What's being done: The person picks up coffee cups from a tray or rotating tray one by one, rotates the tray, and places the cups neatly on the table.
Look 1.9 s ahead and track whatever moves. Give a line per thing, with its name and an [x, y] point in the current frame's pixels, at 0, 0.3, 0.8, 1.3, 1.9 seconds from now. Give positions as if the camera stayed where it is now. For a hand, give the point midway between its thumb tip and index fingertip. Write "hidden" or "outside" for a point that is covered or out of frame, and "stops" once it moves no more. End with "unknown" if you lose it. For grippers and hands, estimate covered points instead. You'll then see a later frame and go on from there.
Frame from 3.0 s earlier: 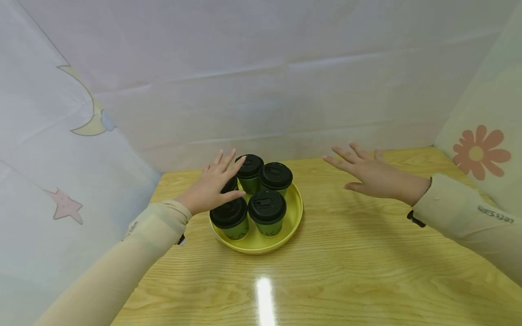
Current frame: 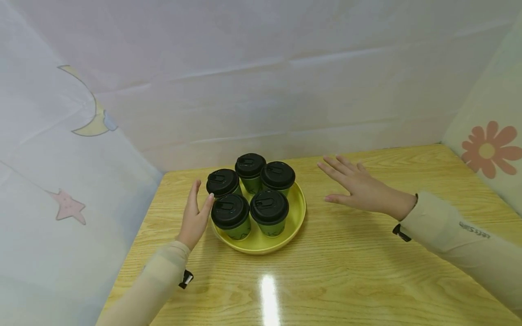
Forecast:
left hand: [209, 186] [206, 192] [209, 201] [213, 206] [216, 212]

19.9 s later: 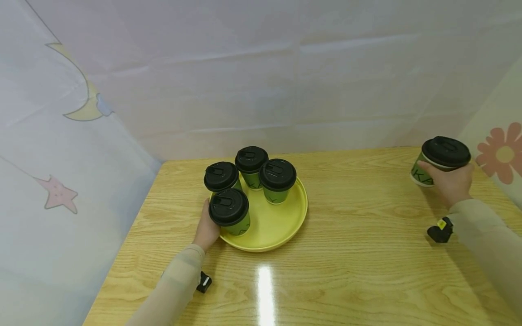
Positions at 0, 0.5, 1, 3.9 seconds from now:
right hand: [453, 158] [451, 166] [441, 175] [394, 174]

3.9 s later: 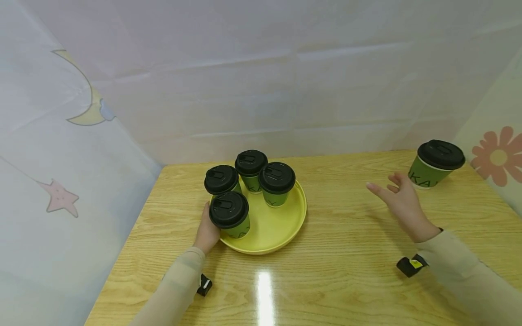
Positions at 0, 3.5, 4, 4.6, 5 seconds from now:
right hand: [391, 176] [343, 184] [337, 184] [331, 185] unknown

